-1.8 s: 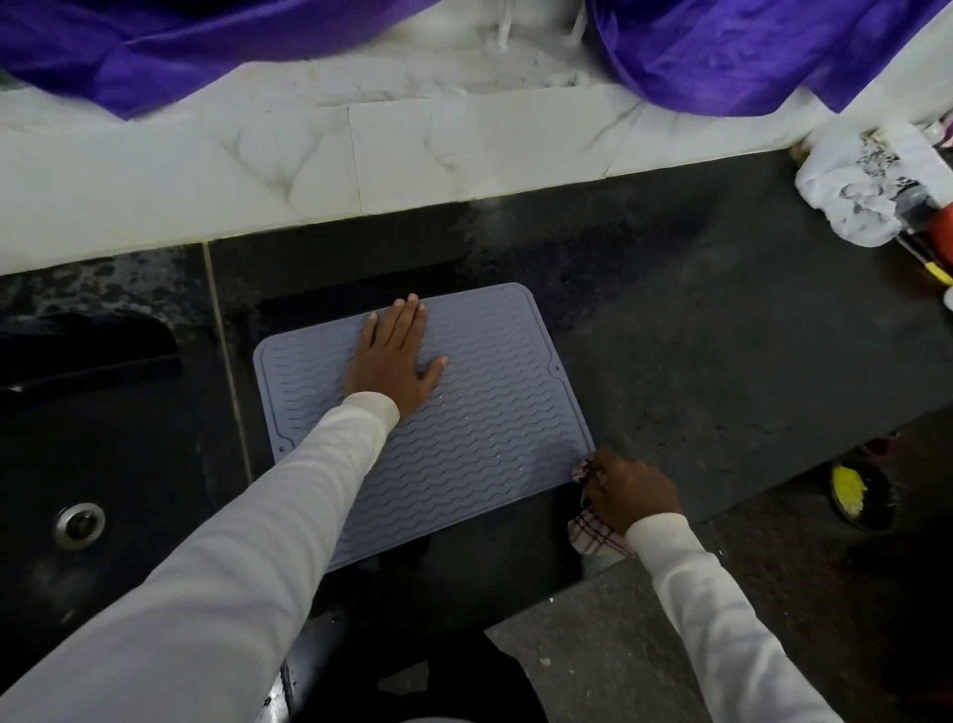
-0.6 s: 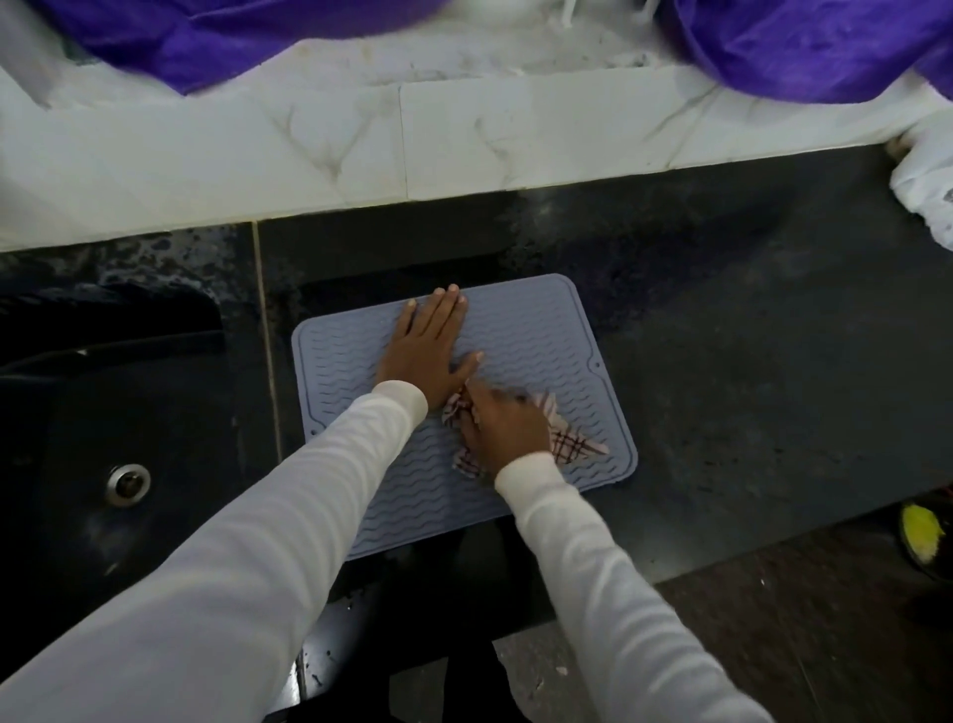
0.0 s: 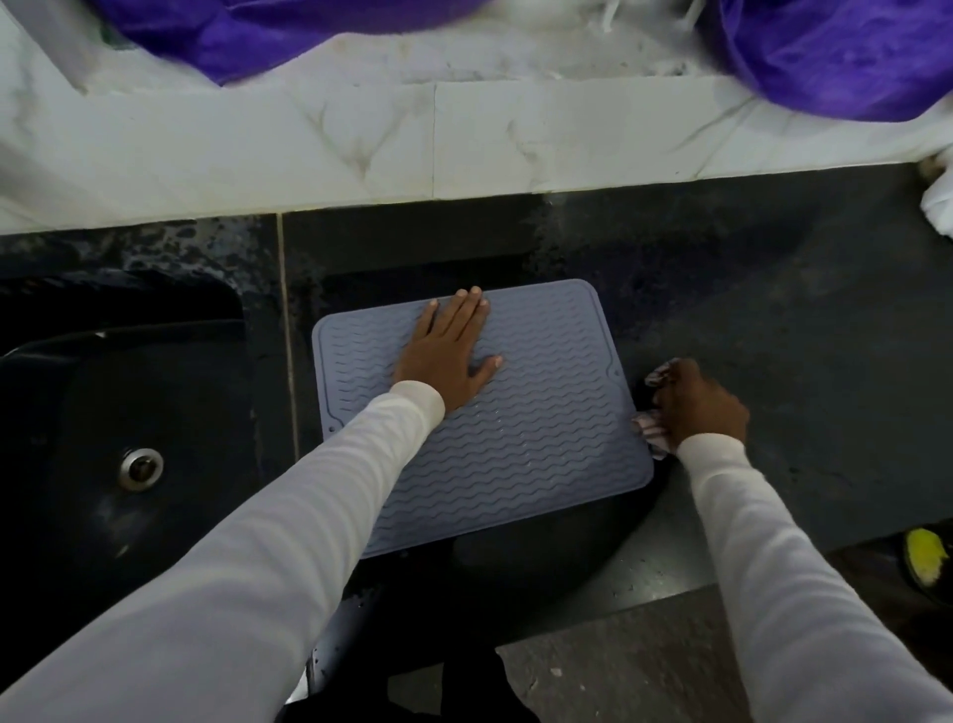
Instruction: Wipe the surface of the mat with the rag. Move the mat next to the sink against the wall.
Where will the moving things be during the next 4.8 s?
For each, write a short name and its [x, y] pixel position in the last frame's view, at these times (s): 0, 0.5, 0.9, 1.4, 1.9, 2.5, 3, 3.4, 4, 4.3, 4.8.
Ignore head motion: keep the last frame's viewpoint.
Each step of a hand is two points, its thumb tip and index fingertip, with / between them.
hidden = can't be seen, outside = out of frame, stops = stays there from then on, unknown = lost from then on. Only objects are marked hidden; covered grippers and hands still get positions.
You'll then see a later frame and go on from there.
plaid rag: [657, 414] [518, 433] [617, 408] [614, 406] [613, 398] [523, 485] [463, 573] [454, 578] [474, 572] stops
left hand: [497, 355]/[480, 301] [494, 357]/[480, 302] [496, 356]/[481, 301] [489, 364]/[482, 312] [423, 419]/[411, 371] [399, 436]/[387, 380] [389, 468]/[377, 419] [389, 468]/[373, 419] [350, 435]/[323, 396] [352, 424]/[332, 390] [354, 432]/[349, 377]
right hand: [670, 387]/[684, 374] [490, 421]/[496, 396] [629, 388]/[637, 366] [627, 390]/[638, 370] [626, 385]/[638, 374] [504, 504]/[501, 486] [425, 622]/[417, 590] [418, 624]/[409, 575] [599, 390]/[623, 348] [598, 381]/[611, 353] [615, 373]/[606, 343]

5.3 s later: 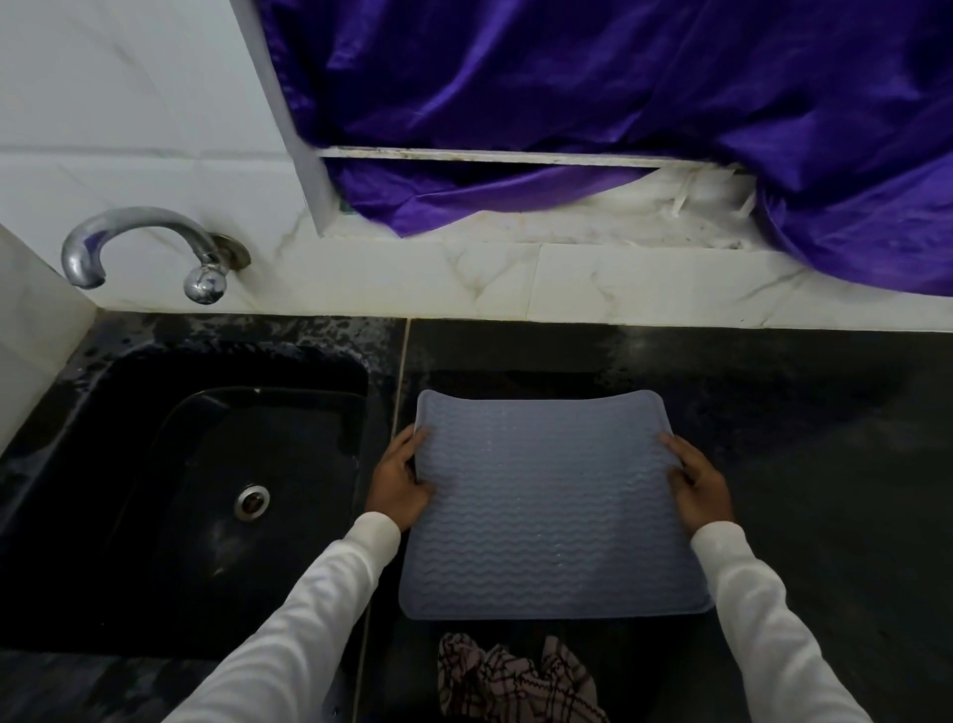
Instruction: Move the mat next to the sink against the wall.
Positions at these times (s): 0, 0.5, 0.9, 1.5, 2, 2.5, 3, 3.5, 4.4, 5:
gray silicone drying mat: [548, 504] [541, 461] [528, 406] [527, 419] [526, 416] [521, 416] [523, 406] [520, 404] stops
left hand: [422, 485]/[426, 431] [420, 430]/[419, 379] [417, 376]/[416, 334] [414, 398]/[418, 371] [398, 410]/[406, 373] [410, 417]/[412, 385] [427, 441]/[408, 413] [429, 450]/[409, 419] [400, 465]/[401, 437] [420, 471]/[408, 423]
right hand: [671, 469]/[660, 439] [651, 412]/[647, 383] [634, 370]/[630, 340] [626, 390]/[638, 362] [636, 401]/[629, 379] [628, 399]/[624, 378] [599, 441]/[615, 407] [600, 434]/[614, 402] [611, 462]/[630, 429] [610, 457]/[628, 420]

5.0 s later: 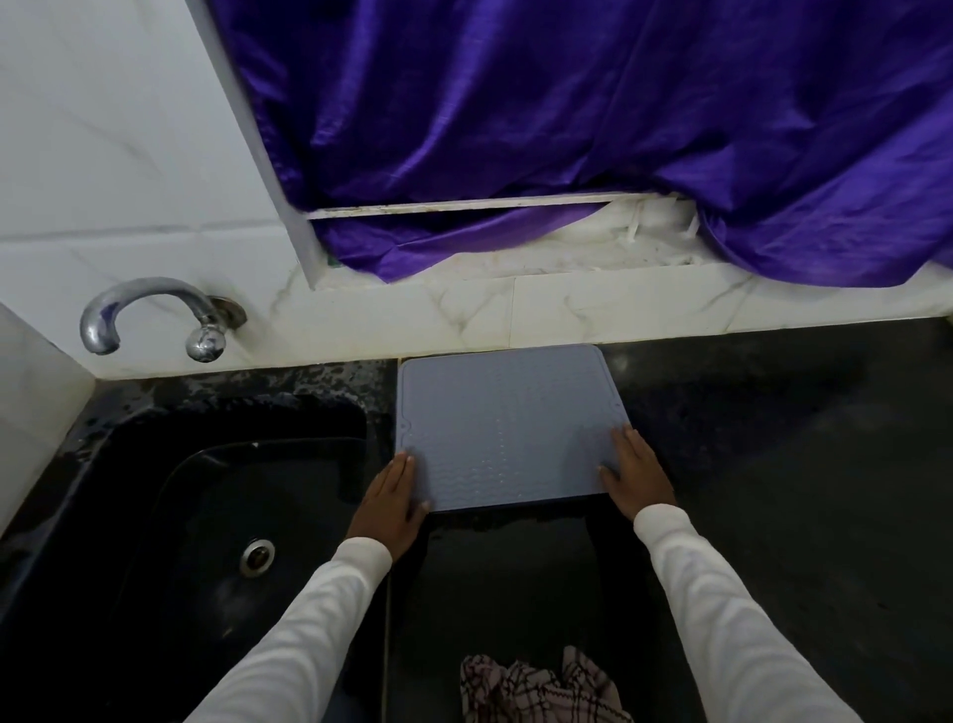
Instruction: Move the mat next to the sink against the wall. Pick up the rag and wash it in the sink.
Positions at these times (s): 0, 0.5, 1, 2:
plaid rag: [542, 692] [553, 715] [531, 684] outside
left hand: [424, 500]/[408, 456] [525, 701]/[515, 621] [494, 681]/[507, 649] outside
right hand: [603, 465]/[615, 429] [555, 675]/[545, 611] [558, 696]/[542, 663] outside

